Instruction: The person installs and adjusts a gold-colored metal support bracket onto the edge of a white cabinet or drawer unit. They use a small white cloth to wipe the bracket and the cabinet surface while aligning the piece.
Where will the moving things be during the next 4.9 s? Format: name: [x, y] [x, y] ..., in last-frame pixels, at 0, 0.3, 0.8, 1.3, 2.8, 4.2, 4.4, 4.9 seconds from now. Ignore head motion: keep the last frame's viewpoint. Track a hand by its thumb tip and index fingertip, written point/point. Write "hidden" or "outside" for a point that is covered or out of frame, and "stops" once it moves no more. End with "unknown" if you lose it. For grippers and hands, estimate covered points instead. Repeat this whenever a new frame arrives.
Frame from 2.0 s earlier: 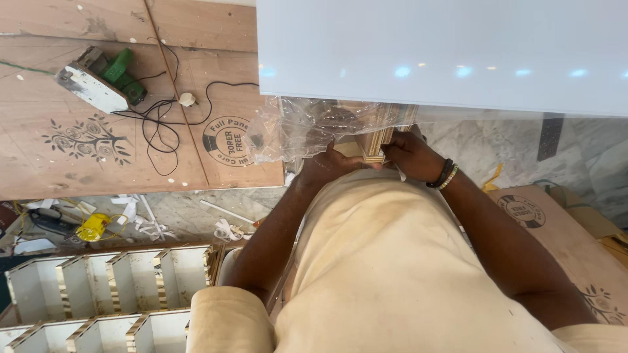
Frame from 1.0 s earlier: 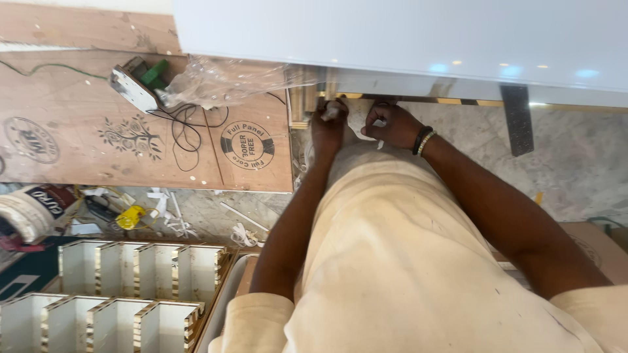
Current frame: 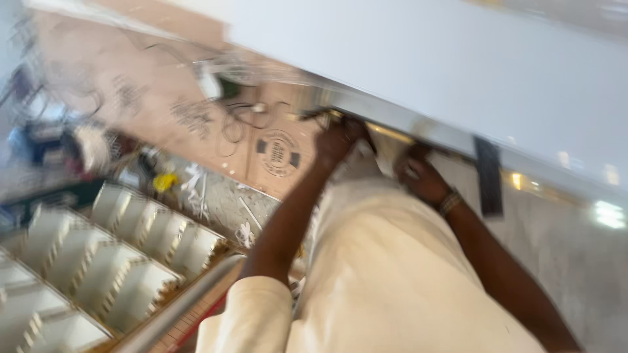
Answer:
crumpled white wad of tape or cloth: [409, 173] [405, 168] [385, 159] [365, 150] [403, 147] [368, 126] [364, 127] [391, 134]
left hand: [352, 136]/[343, 128] [342, 113]/[307, 105] [347, 106]/[329, 98] [328, 122]/[322, 113] [317, 117]/[308, 115] [317, 124]/[310, 124] [314, 124]/[304, 122] [318, 117]/[310, 115]
right hand: [399, 176]/[400, 175] [395, 146]/[396, 156] [360, 135]/[351, 131] [356, 133]/[354, 130] [384, 131]/[385, 135] [352, 108]/[352, 113] [351, 116]/[346, 120] [378, 122]/[374, 125]

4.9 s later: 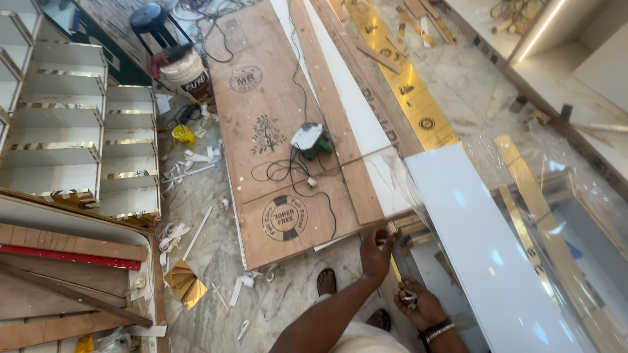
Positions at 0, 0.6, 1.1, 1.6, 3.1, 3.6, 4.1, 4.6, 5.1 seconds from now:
crumpled white wad of tape or cloth: [409, 297] [409, 302] [409, 302] [411, 307] [409, 305] [405, 303] [413, 312] [408, 301] [413, 303]
left hand: [391, 237]/[386, 231] [393, 237]/[384, 231] [395, 238]/[385, 234] [394, 241]/[387, 239] [386, 234]/[384, 234] [388, 236]/[384, 235] [398, 250]/[382, 233] [393, 268]/[386, 261] [385, 232]/[383, 233]
right hand: [408, 280]/[403, 279] [410, 287]/[405, 283] [408, 286]/[403, 282] [409, 287]/[404, 287] [407, 287]/[403, 285] [403, 285]/[399, 283] [411, 295]/[407, 293] [408, 282]/[402, 280] [410, 286]/[406, 277]

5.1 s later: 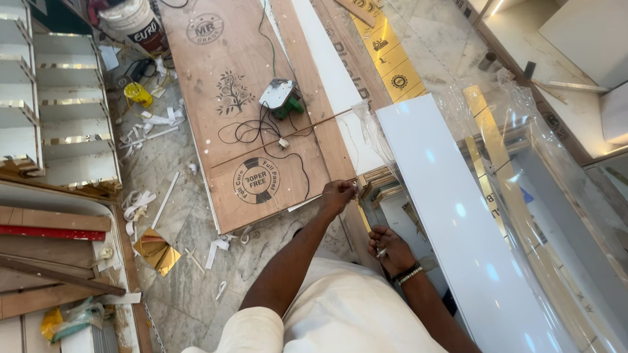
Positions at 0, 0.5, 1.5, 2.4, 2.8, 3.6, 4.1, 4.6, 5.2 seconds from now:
crumpled white wad of tape or cloth: [381, 253] [378, 254] [356, 243] [353, 232] [354, 239] [338, 232] [340, 232] [353, 219] [363, 230]
left hand: [355, 188]/[353, 189] [367, 235]/[355, 233] [354, 205]/[351, 214] [361, 190]/[359, 182] [360, 188]/[357, 181] [361, 188]/[357, 181] [356, 185]/[355, 184] stops
right hand: [378, 238]/[375, 230] [365, 232]/[363, 230] [376, 222]/[366, 228] [367, 220]/[360, 222] [368, 225]/[359, 228] [350, 218]/[343, 215] [355, 216]/[347, 214] [366, 206]/[360, 207] [373, 212]/[365, 216]

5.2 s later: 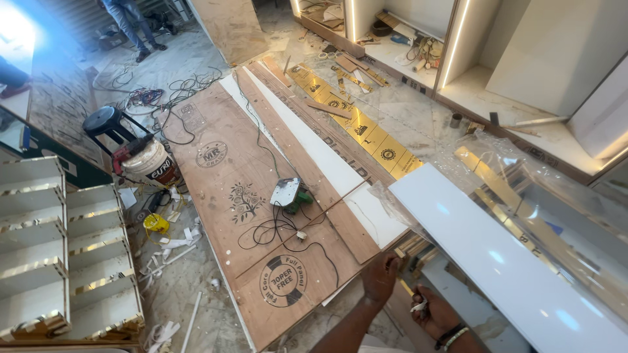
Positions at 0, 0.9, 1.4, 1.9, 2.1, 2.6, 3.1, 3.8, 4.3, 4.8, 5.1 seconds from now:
crumpled white wad of tape or cloth: [419, 306] [431, 320] [430, 320] [418, 339] [421, 348] outside outside outside hidden hidden hidden
left hand: [398, 259]/[395, 258] [405, 265]/[401, 269] [421, 309]/[419, 312] [409, 320]/[406, 328] [420, 340]/[413, 338] outside outside outside outside outside outside
right hand: [421, 284]/[415, 291] [433, 298]/[428, 305] [433, 300]/[423, 305] [418, 324]/[411, 321] [421, 333]/[415, 327] outside outside outside unknown

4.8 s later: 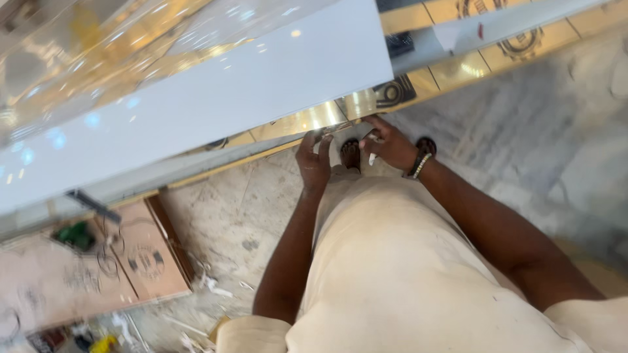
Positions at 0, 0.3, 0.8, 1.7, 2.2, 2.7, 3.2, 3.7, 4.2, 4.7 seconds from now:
crumpled white wad of tape or cloth: [373, 156] [386, 147] [434, 154] [418, 65] [398, 98] [382, 125] [376, 113] [382, 112] [375, 122] [387, 144]
long gold laminate strip with black logos: [270, 130] [270, 130] [270, 130] [271, 102] [280, 96] stops
left hand: [329, 135]/[326, 130] [334, 139]/[317, 131] [342, 130]/[328, 124] [348, 138]/[331, 122] [327, 130]/[327, 119] [327, 123]/[332, 123] [324, 118]/[333, 122] [325, 116]/[328, 114] [325, 113]/[332, 118] [321, 124]/[329, 120]
right hand: [362, 142]/[358, 113] [373, 137]/[363, 131] [410, 140]/[408, 142] [405, 31]/[397, 47] [391, 120]/[378, 117] [360, 108]/[358, 117] [359, 103]/[353, 101] [362, 101]/[361, 103] [375, 124]/[379, 125] [385, 146]/[385, 146]

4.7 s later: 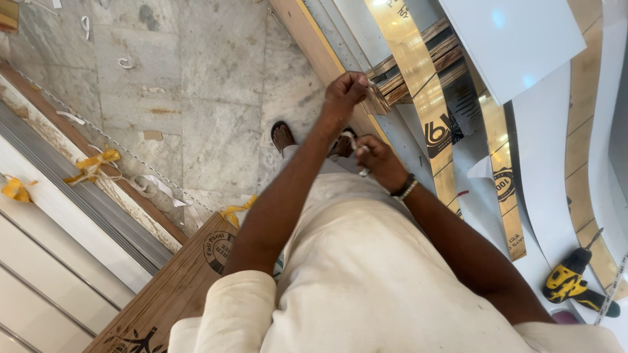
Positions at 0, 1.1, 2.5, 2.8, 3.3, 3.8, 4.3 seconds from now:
crumpled white wad of tape or cloth: [359, 151] [397, 154] hidden [377, 145] [329, 155] [351, 155] [360, 167]
left hand: [365, 75]/[369, 83] [360, 120]/[362, 118] [366, 87]/[366, 92] [367, 94]/[373, 96] [370, 91]/[379, 88] [374, 86]/[378, 85] [374, 90]/[375, 93]
right hand: [358, 150]/[356, 150] [392, 146]/[397, 144] [380, 120]/[376, 118] [396, 132]/[390, 124] [335, 149]/[330, 157] [364, 140]/[355, 150] [373, 155]/[370, 155]

